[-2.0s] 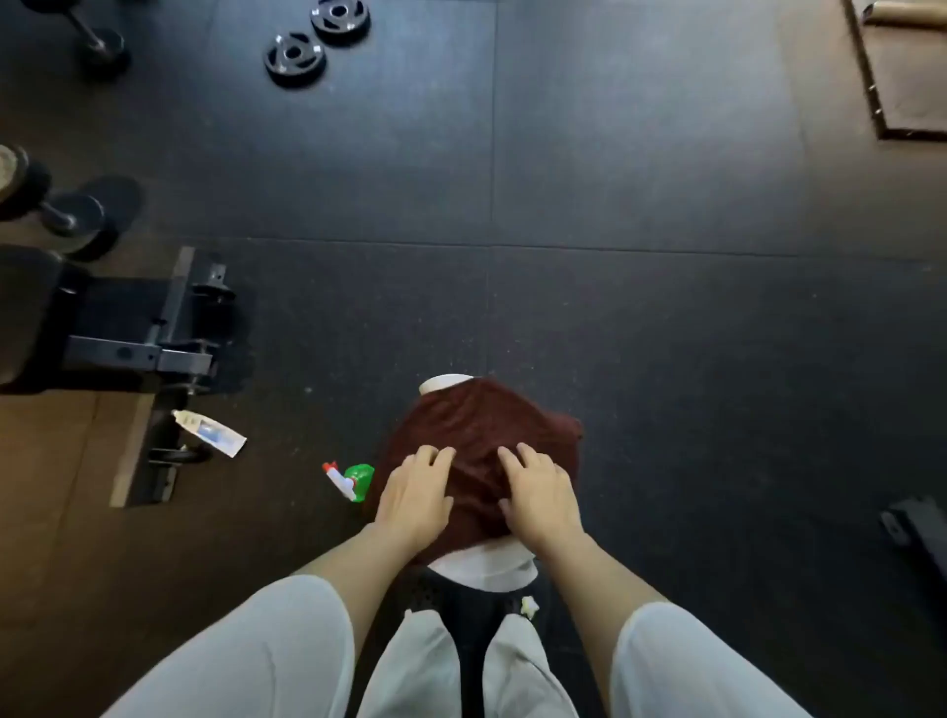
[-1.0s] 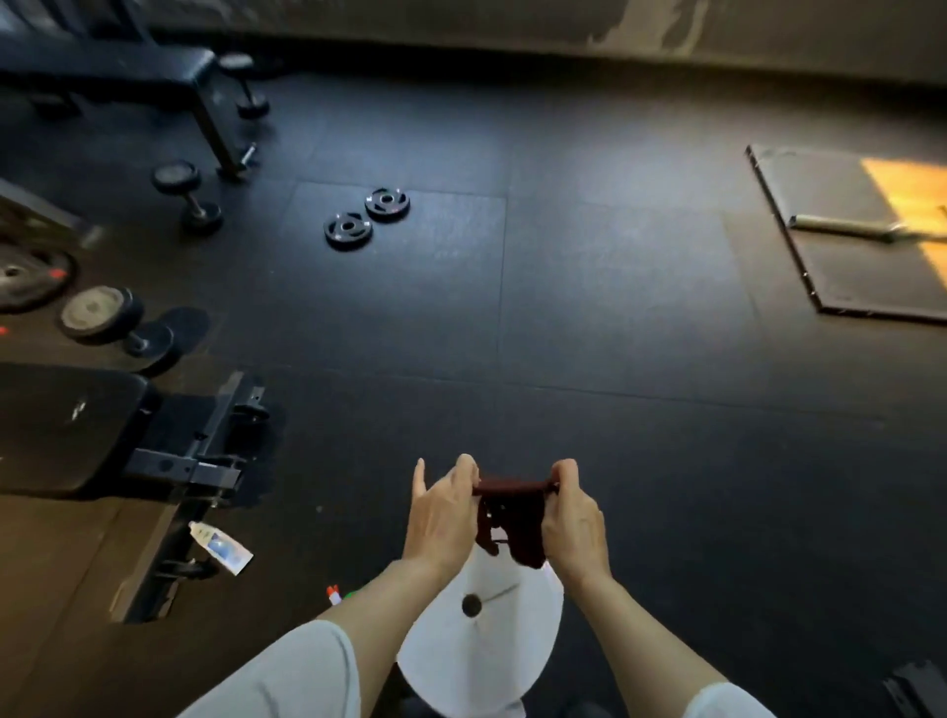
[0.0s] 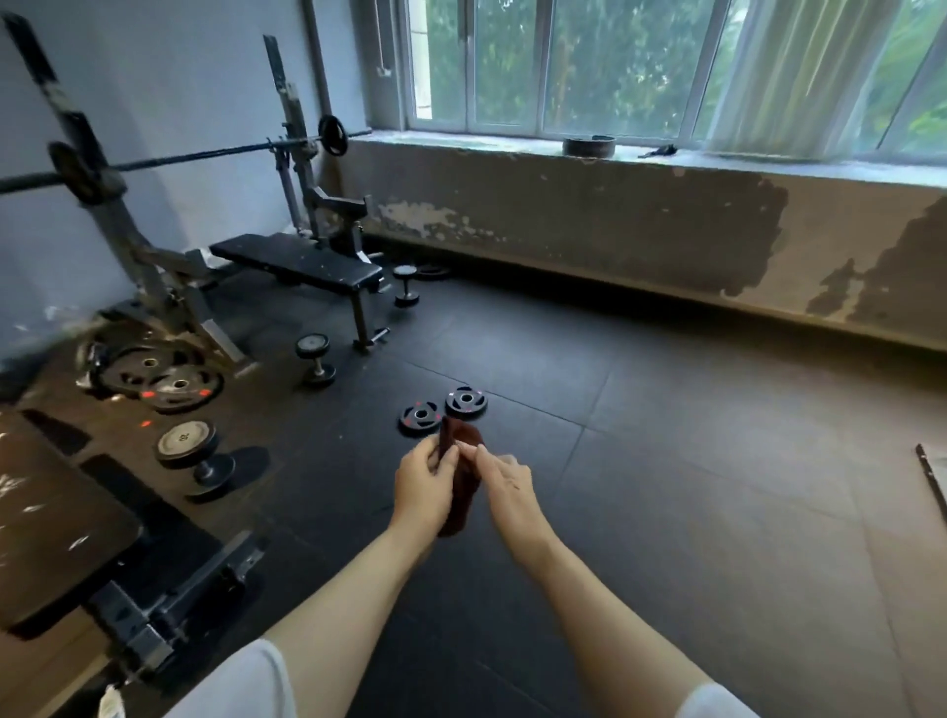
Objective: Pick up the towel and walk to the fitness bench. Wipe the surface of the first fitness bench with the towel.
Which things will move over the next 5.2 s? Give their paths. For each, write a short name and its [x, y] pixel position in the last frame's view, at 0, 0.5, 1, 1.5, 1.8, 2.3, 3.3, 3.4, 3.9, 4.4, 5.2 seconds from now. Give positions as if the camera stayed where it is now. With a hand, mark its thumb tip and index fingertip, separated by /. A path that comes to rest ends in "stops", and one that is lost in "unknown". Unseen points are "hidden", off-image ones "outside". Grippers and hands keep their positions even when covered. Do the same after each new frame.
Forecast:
dark maroon towel: [459, 474] [455, 294] [479, 225] [456, 205] [445, 197] [414, 197] [354, 258] [351, 262] [356, 265] stops
left hand: [455, 452]/[464, 446] [443, 267]/[443, 261] [478, 217]/[474, 207] [452, 195]/[455, 187] [446, 194]/[439, 191] [404, 193]/[402, 194] [374, 258]/[363, 263] [376, 262]/[365, 266] stops
right hand: [479, 449]/[453, 440] [467, 304]/[451, 264] [484, 234]/[474, 211] [462, 205]/[456, 187] [450, 189]/[440, 183] [409, 193]/[404, 192] [364, 258]/[351, 259] [365, 263]/[354, 265] [369, 265]/[360, 270] stops

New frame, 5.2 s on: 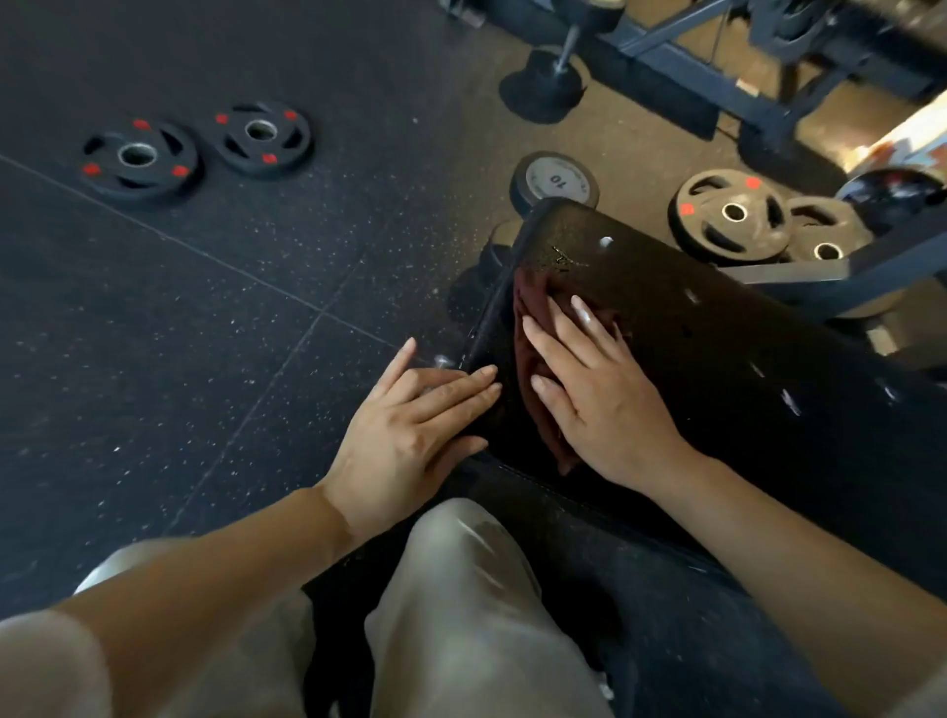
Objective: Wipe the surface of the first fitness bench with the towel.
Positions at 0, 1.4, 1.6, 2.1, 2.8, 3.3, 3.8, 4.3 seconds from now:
dark maroon towel: [556, 355] [532, 397] [545, 341] [543, 288] [557, 282] [594, 261] [634, 272] [600, 259]
left hand: [488, 426]/[494, 379] [477, 435]/[479, 390] [486, 416]/[484, 374] [506, 366]/[511, 320] [523, 346]/[528, 308] [534, 331]/[539, 285] [553, 338]/[546, 282] [557, 349]/[550, 278]
right hand: [539, 375]/[526, 321] [511, 431]/[478, 359] [524, 350]/[502, 300] [530, 288]/[514, 243] [541, 286]/[529, 237] [580, 257]/[570, 215] [616, 265]/[607, 226] [593, 250]/[583, 212]

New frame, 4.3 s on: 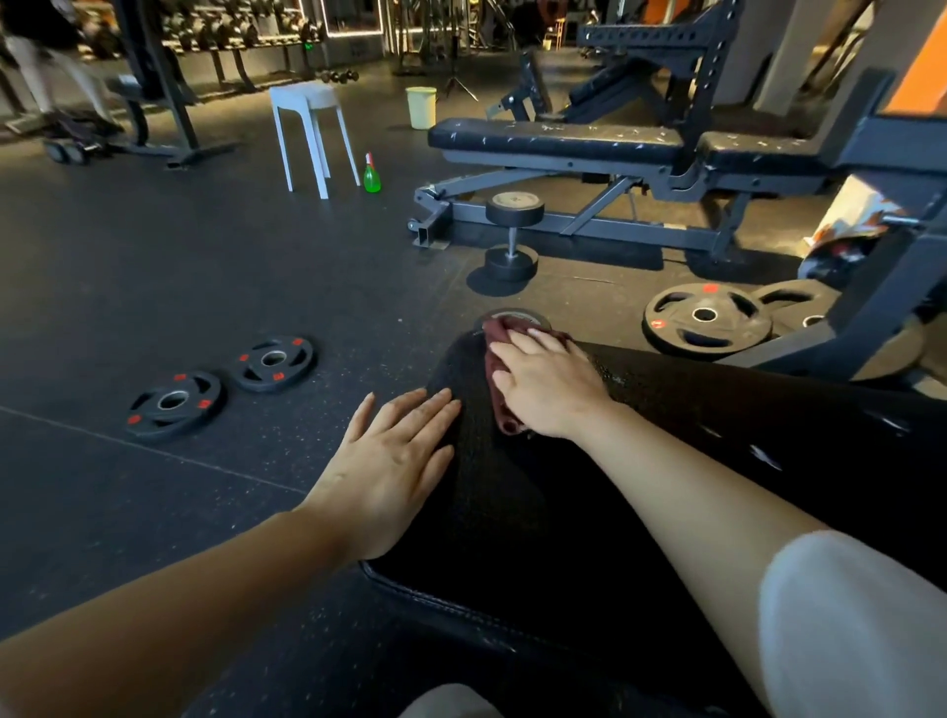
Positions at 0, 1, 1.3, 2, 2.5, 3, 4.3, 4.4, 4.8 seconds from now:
dark maroon towel: [515, 367] [504, 394] [599, 411] [575, 447] [587, 496] [537, 564] [652, 585] [593, 581] [671, 579]
left hand: [447, 446]/[459, 392] [450, 449]/[449, 419] [447, 477]/[454, 445] [448, 539]/[452, 509] [418, 580]/[421, 542] [375, 608]/[379, 558] [530, 644]/[548, 605] [532, 648]/[550, 606] [548, 639]/[549, 608]
right hand: [500, 360]/[489, 333] [473, 396]/[473, 357] [571, 407]/[569, 370] [538, 446]/[540, 396] [564, 512]/[548, 446] [533, 603]/[509, 543] [663, 648]/[611, 579] [599, 626]/[552, 562] [640, 559]/[601, 492]

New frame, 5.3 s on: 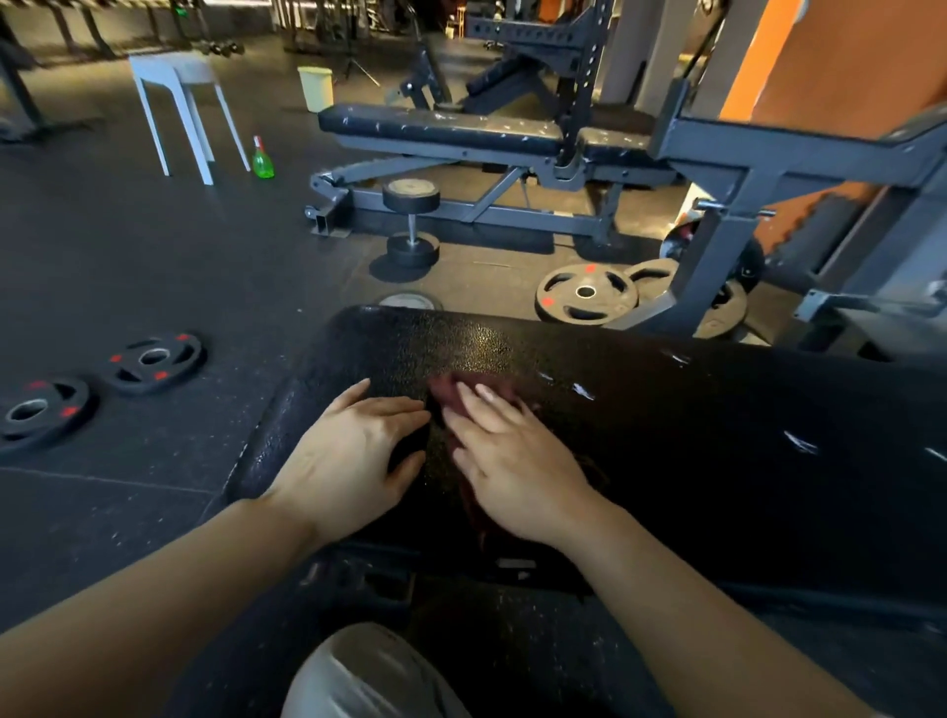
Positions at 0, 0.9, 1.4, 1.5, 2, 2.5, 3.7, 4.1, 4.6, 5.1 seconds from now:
dark maroon towel: [479, 429] [470, 364] [474, 350] [510, 349] [582, 364] [613, 393] [542, 486] [475, 478] [427, 479] [656, 511]
left hand: [419, 457]/[424, 433] [440, 392]/[441, 362] [443, 383]/[442, 348] [445, 383]/[442, 349] [453, 391]/[455, 345] [513, 437]/[521, 391] [456, 573]/[458, 529] [332, 558]/[332, 511] [363, 548]/[372, 510] [608, 525]/[614, 502]
right hand: [452, 440]/[439, 398] [436, 355]/[435, 323] [449, 330]/[446, 306] [488, 328]/[487, 307] [563, 346]/[559, 320] [586, 373]/[574, 347] [517, 507]/[496, 463] [445, 510]/[442, 473] [408, 517]/[393, 480] [639, 536]/[624, 465]

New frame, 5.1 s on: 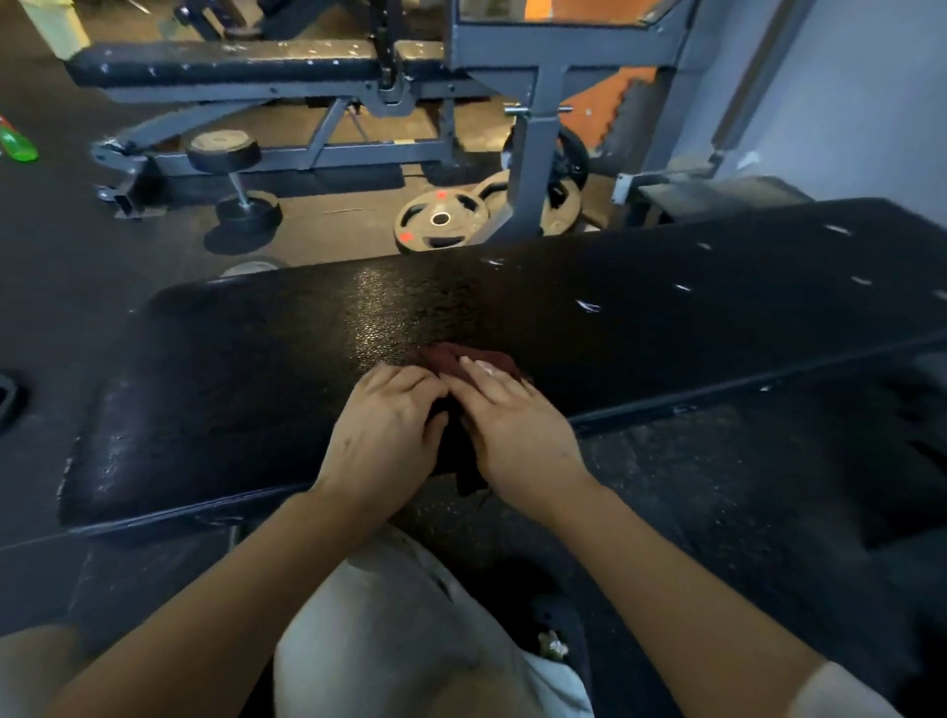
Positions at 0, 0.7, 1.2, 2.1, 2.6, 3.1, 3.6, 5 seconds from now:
dark maroon towel: [473, 392] [536, 369] [521, 348] [478, 307] [466, 273] [456, 281] [500, 293] [649, 342]
left hand: [435, 415]/[442, 396] [470, 408]/[472, 362] [474, 407]/[477, 357] [453, 365]/[452, 293] [454, 366]/[455, 284] [454, 368]/[453, 288] [450, 364]/[447, 289] [533, 348]/[532, 328]
right hand: [464, 416]/[443, 364] [510, 363]/[501, 328] [496, 354]/[485, 318] [445, 312]/[442, 279] [429, 273]/[424, 248] [438, 268]/[423, 248] [477, 282]/[469, 259] [624, 332]/[627, 303]

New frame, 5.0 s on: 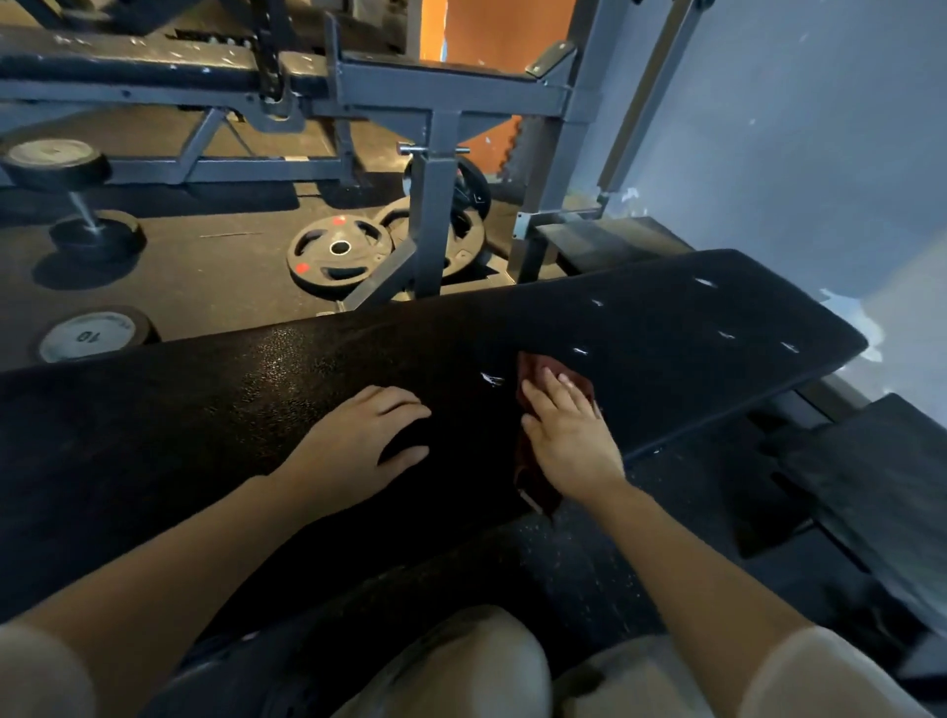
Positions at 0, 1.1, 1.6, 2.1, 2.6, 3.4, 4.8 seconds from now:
dark maroon towel: [550, 417] [471, 405] [468, 360] [477, 332] [455, 319] [480, 352] [591, 413]
left hand: [432, 444]/[433, 412] [421, 445]/[426, 420] [384, 413]/[383, 400] [382, 414]/[387, 403] [382, 412]/[390, 401] [324, 397]/[341, 375] [515, 374]/[529, 356]
right hand: [526, 410]/[527, 375] [448, 416]/[435, 371] [447, 365]/[436, 333] [448, 330]/[445, 303] [420, 311]/[422, 288] [470, 360]/[447, 328] [572, 426]/[562, 389]

